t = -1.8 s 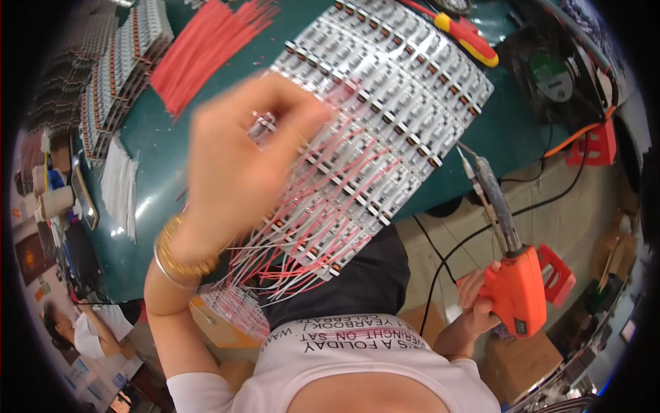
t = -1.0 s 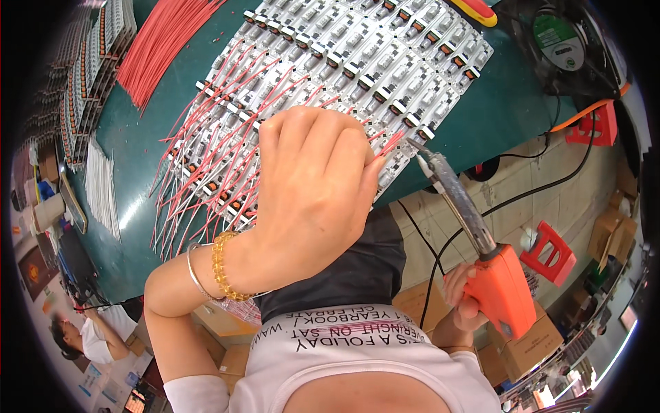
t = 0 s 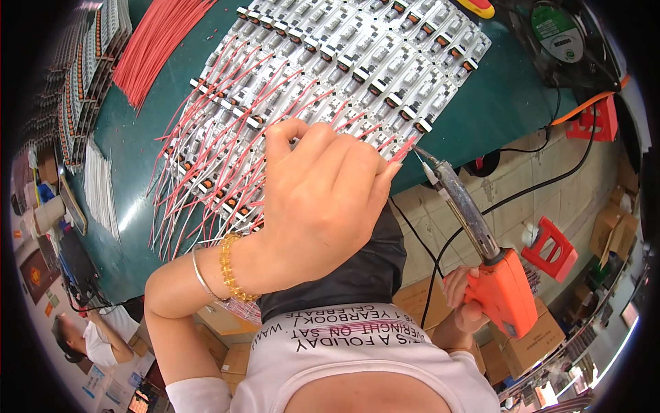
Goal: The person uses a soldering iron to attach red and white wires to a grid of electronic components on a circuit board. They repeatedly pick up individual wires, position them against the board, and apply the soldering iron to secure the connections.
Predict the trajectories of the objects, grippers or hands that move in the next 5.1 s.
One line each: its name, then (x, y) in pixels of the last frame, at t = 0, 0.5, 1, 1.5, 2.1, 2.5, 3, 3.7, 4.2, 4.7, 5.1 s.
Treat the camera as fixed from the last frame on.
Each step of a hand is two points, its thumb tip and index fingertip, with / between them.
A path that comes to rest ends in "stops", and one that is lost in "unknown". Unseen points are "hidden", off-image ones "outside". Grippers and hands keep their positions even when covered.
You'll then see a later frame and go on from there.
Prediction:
orange soldering gun: (497, 264) (500, 268) (522, 259) (617, 177) (558, 136) (502, 78) (436, 58) (432, 62) (452, 66) outside (466, 37)
small bunch of red wires: (390, 163) (392, 162) (398, 162) (184, 16) hidden hidden hidden hidden hidden hidden hidden
small bunch of white wires: hidden hidden hidden hidden hidden (150, 108) (221, 61) (224, 60) (223, 59) (223, 58) (228, 55)
left hand: (378, 165)/(376, 177) (378, 164)/(377, 173) (375, 164)/(377, 169) (190, 19)/(179, 21) (106, 171)/(104, 175) (149, 106)/(151, 110) (229, 56)/(217, 70) (233, 56)/(218, 69) (233, 55)/(218, 68) (231, 55)/(220, 68) (235, 53)/(224, 66)
right hand: (475, 316)/(461, 295) (469, 314)/(459, 296) (482, 310)/(492, 240) (575, 240)/(601, 216) (530, 207)/(547, 157) (488, 212)/(492, 120) (432, 160)/(448, 112) (423, 169)/(446, 107) (440, 188)/(465, 112) outside/(503, 5) (465, 154)/(472, 82)

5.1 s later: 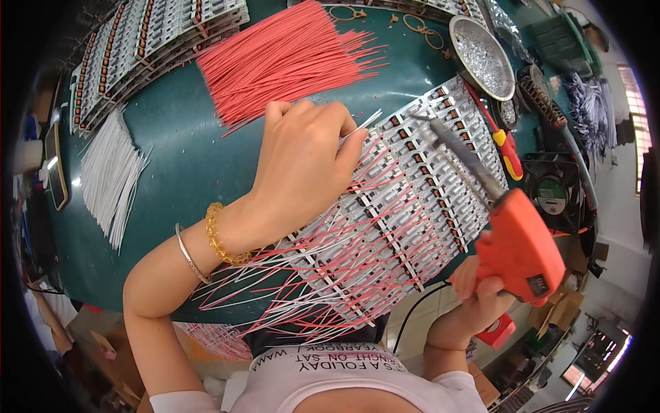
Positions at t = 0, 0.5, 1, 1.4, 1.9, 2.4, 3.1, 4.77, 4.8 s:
orange soldering gun: (510, 210) (479, 206) (482, 211) (466, 202) (483, 208) (491, 224) (488, 224) (490, 244) (490, 246)
small bunch of white wires: (353, 134) (352, 133) (352, 132) (349, 132) (349, 129) (355, 151) (365, 144) (364, 157) (366, 157)
right hand: (495, 278)/(496, 226) (463, 274)/(469, 238) (461, 274)/(468, 236) (441, 271)/(457, 241) (458, 280)/(471, 235) (472, 290)/(478, 243) (467, 287)/(475, 249) (471, 308)/(472, 255) (472, 309)/(472, 256)

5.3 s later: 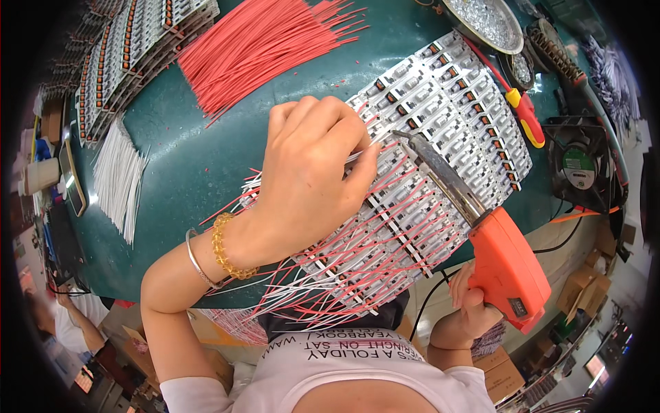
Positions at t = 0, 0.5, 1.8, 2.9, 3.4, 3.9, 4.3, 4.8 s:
orange soldering gun: (493, 228) (504, 235) (501, 253) (499, 260) (501, 265) (497, 267) (506, 264) (522, 262)
small bunch of white wires: (358, 155) (362, 154) (386, 150) (397, 166) (400, 186) (404, 184) (408, 181) hidden
left hand: (367, 148)/(357, 152) (367, 145)/(358, 145) (381, 155)/(374, 163) (391, 167)/(382, 174) (393, 180)/(390, 182) (396, 181)/(393, 186) (400, 184)/(393, 184) (126, 177)/(123, 174)
right hand: (468, 297)/(482, 245) (478, 306)/(485, 243) (476, 316)/(482, 253) (468, 322)/(482, 261) (476, 324)/(484, 262) (459, 321)/(479, 275) (475, 325)/(483, 263) (492, 322)/(493, 261)

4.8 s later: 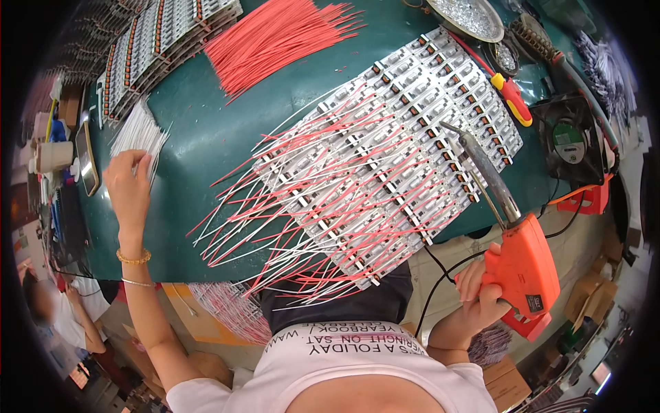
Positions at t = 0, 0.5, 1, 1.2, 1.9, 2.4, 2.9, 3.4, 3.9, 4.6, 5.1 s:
orange soldering gun: (521, 232) (525, 246) (501, 254) (496, 252) (512, 256) (493, 265) (508, 265) (501, 272) (501, 277) (528, 257) (529, 261)
small bunch of white wires: hidden (256, 175) (393, 174) (395, 175) (393, 177) (399, 178) (398, 182) (408, 192) (408, 192) hidden hidden
left hand: (144, 156)/(140, 153) (258, 166)/(253, 165) (390, 174)/(387, 181) (392, 176)/(389, 182) (393, 176)/(389, 180) (394, 177)/(394, 183) (394, 182)/(393, 183) (400, 189)/(403, 192) (400, 189)/(403, 191) (139, 143)/(134, 139) (135, 142)/(131, 142)
right hand: (496, 293)/(493, 236) (496, 304)/(497, 248) (479, 309)/(480, 256) (472, 306)/(475, 260) (486, 311)/(485, 251) (462, 321)/(469, 282) (483, 315)/(485, 262) (478, 321)/(478, 277) (474, 324)/(482, 279) (499, 309)/(501, 256) (503, 309)/(502, 260)

